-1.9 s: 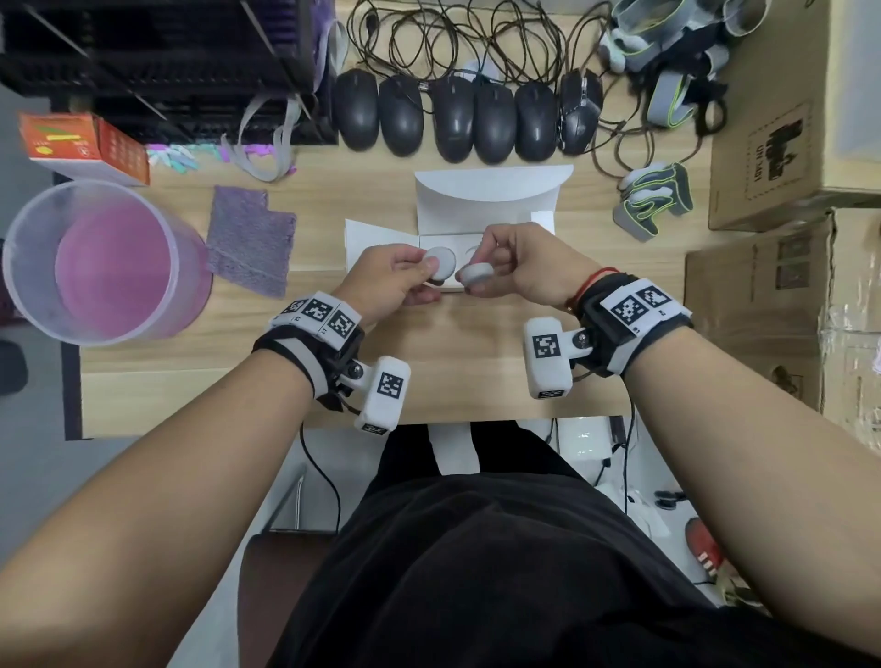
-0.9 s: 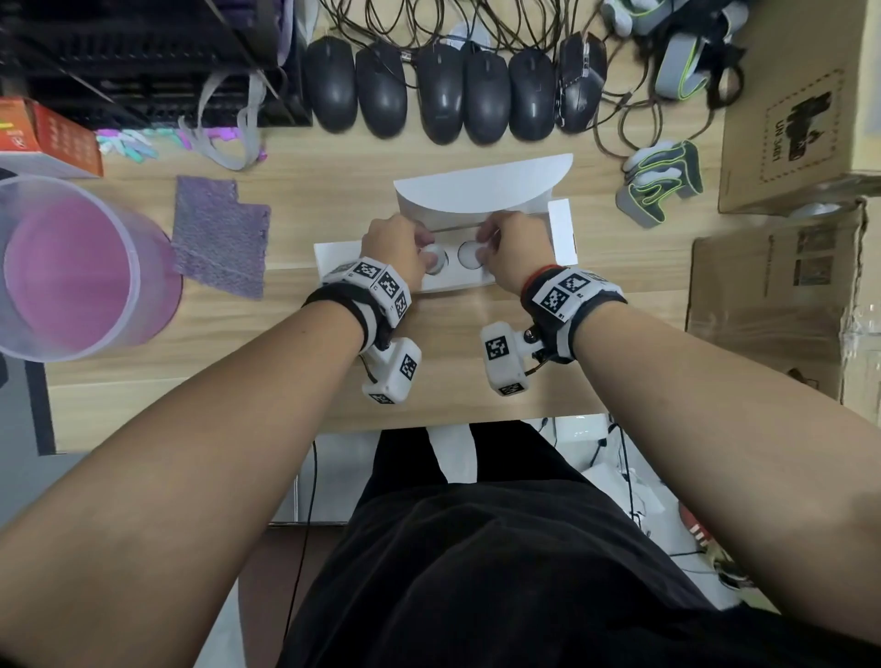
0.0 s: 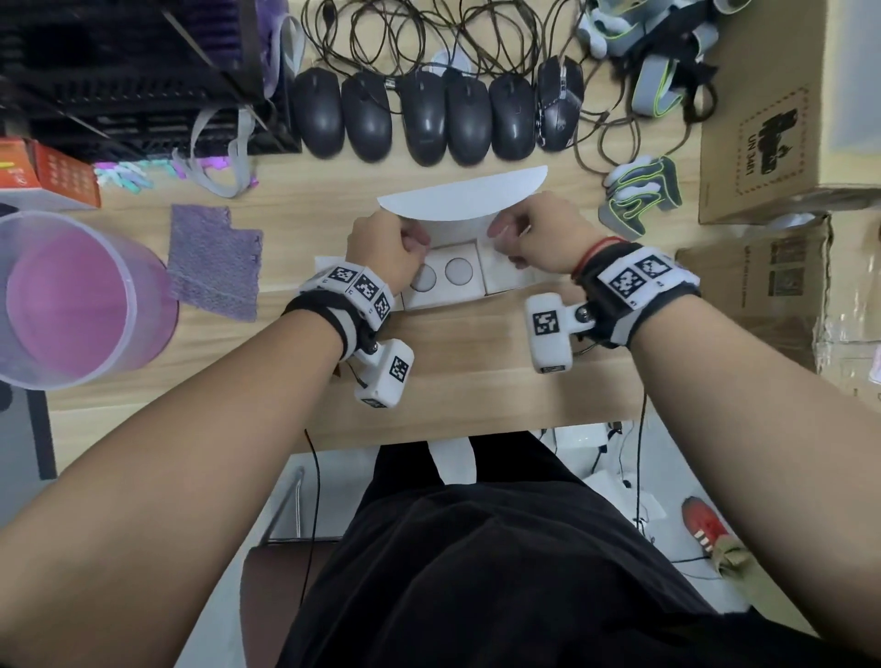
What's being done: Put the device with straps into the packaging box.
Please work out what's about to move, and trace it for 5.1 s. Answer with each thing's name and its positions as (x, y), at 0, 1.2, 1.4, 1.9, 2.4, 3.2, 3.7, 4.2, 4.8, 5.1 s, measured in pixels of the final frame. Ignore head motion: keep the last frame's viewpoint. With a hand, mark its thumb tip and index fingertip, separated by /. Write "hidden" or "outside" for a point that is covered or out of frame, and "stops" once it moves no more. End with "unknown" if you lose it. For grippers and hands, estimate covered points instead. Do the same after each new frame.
white device with gray-green strap: (639, 178) (614, 234) (595, 232) (490, 166) (375, 187) (415, 301) (436, 265) (451, 265) (488, 253) (497, 255)
white device with gray-green strap: (624, 212) (600, 286) (595, 281) (529, 248) (458, 261) (496, 254) (505, 252) (495, 262) (498, 277) (511, 258)
left hand: (405, 246)/(428, 250) (498, 281)/(500, 284) (525, 285)/(512, 288) (516, 204)/(505, 132) (397, 187)/(385, 168) (419, 323)/(411, 305) (447, 282)/(437, 217) (463, 280)/(442, 191) (503, 274)/(478, 194) (521, 276)/(485, 184)
right hand: (506, 244)/(495, 243) (600, 250)/(614, 247) (593, 269)/(605, 244) (517, 246)/(520, 196) (446, 277)/(455, 258) (486, 248)/(484, 249) (499, 253)/(518, 236) (510, 262)/(512, 258) (494, 247)/(505, 261) (510, 255)/(526, 245)

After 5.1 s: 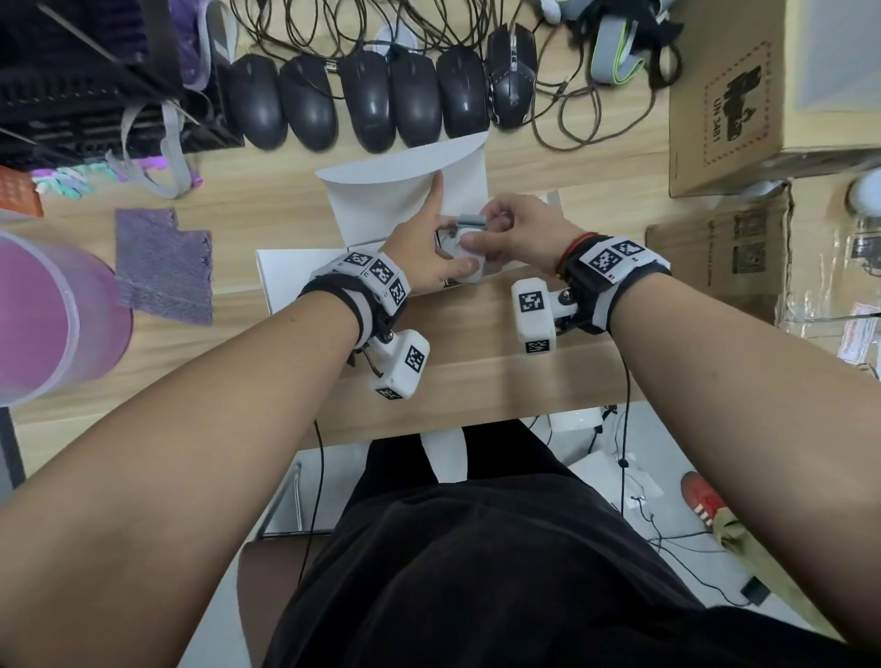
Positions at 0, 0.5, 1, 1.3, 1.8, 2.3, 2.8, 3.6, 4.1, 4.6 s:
left hand: (476, 264)/(433, 169) (469, 267)/(454, 211) (436, 270)/(443, 178) (448, 274)/(456, 199) (446, 279)/(457, 242) (442, 290)/(457, 255) (447, 285)/(460, 246) (401, 303)/(412, 266) stops
right hand: (462, 244)/(480, 231) (484, 264)/(490, 246) (493, 244)/(501, 240) (487, 239)/(492, 210) (486, 234)/(483, 224) (485, 230)/(489, 230) (517, 203)/(517, 205) (448, 257)/(475, 226) (442, 261)/(475, 230) (430, 264)/(477, 233)

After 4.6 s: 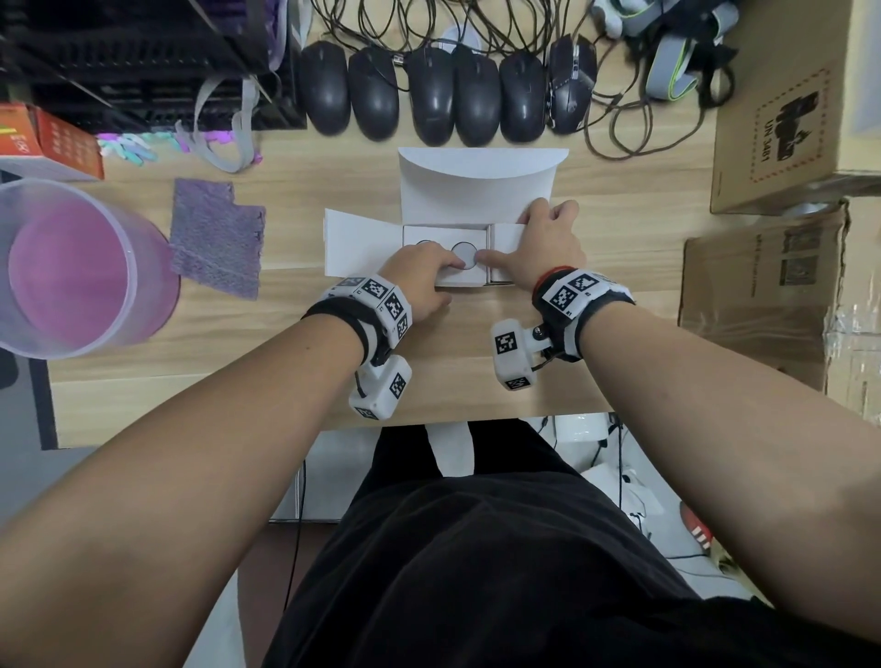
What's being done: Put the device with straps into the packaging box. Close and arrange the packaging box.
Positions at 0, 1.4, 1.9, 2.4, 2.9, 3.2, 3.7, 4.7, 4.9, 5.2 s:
white cardboard packaging box: (465, 234) (472, 237) (470, 234) (471, 268) (468, 281) (450, 276) (492, 134) (494, 23) (508, 36) (501, 26)
left hand: (451, 293)/(461, 258) (446, 283)/(480, 251) (445, 293)/(473, 257) (417, 314)/(393, 247) (431, 317)/(386, 237) (430, 251)/(416, 269) (436, 82)/(468, 147) (494, 83)/outside (500, 97)/outside (491, 85)/outside
right hand: (478, 256)/(526, 230) (514, 176)/(534, 168) (531, 187)/(521, 169) (505, 264)/(522, 245) (481, 316)/(488, 237) (475, 325)/(476, 249) (496, 177)/(482, 188) outside outside outside

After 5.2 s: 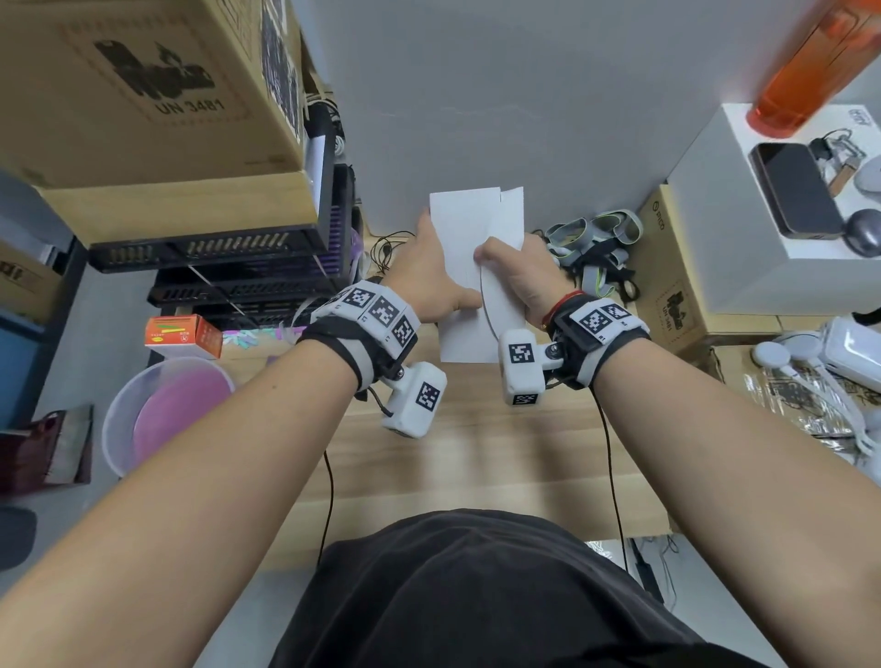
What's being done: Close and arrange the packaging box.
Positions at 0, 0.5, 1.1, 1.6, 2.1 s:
white cardboard packaging box: (479, 274) (475, 262) (460, 265) (453, 265) (450, 369)
left hand: (477, 296)/(439, 228) (490, 284)/(454, 233) (499, 273)/(433, 224) (461, 267)/(430, 238) (438, 405)/(418, 347)
right hand: (479, 255)/(476, 253) (463, 220)/(471, 215) (507, 191)/(449, 221) (456, 313)/(451, 307) (468, 409)/(468, 354)

